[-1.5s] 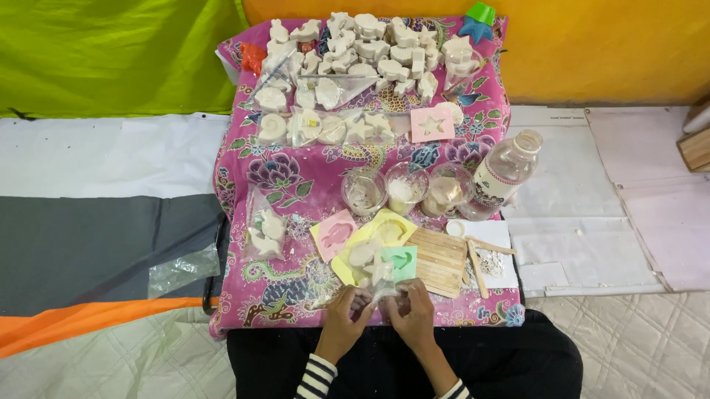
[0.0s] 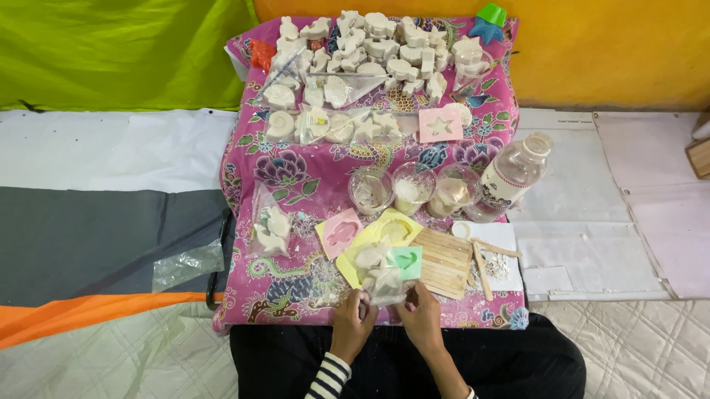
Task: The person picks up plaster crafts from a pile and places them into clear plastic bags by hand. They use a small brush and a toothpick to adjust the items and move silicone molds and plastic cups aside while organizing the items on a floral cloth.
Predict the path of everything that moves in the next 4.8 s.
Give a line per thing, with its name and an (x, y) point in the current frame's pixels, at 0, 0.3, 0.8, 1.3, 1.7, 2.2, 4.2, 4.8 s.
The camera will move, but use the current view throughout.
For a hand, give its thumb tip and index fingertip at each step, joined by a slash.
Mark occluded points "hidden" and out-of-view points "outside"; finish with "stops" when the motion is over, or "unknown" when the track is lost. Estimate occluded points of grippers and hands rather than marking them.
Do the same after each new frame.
clear plastic bag of plaster crafts: (379, 275) (379, 278) (377, 277) (378, 279) (385, 286) (399, 264) (360, 245) (360, 238)
left hand: (374, 306)/(368, 304) (383, 316)/(372, 300) (372, 310)/(368, 303) (372, 306)/(364, 307) (386, 319)/(381, 317) (375, 278)/(366, 266) unknown
right hand: (395, 302)/(400, 292) (397, 306)/(399, 298) (390, 307)/(396, 297) (398, 305)/(403, 302) (403, 288)/(409, 301) (432, 259)/(437, 253) (385, 233)/(393, 236) (395, 216)/(398, 221)

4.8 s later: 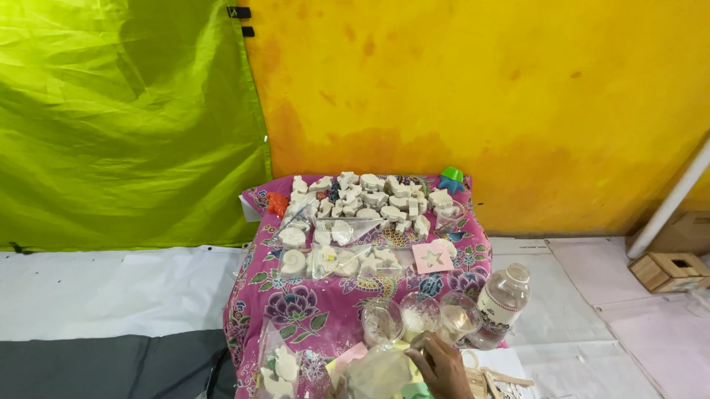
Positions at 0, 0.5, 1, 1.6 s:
clear plastic bag of plaster crafts: (377, 375) (375, 372) (390, 380) (383, 373)
right hand: (409, 348)/(412, 353) (407, 347)/(407, 350) (423, 353)/(418, 349) (434, 346)/(433, 349)

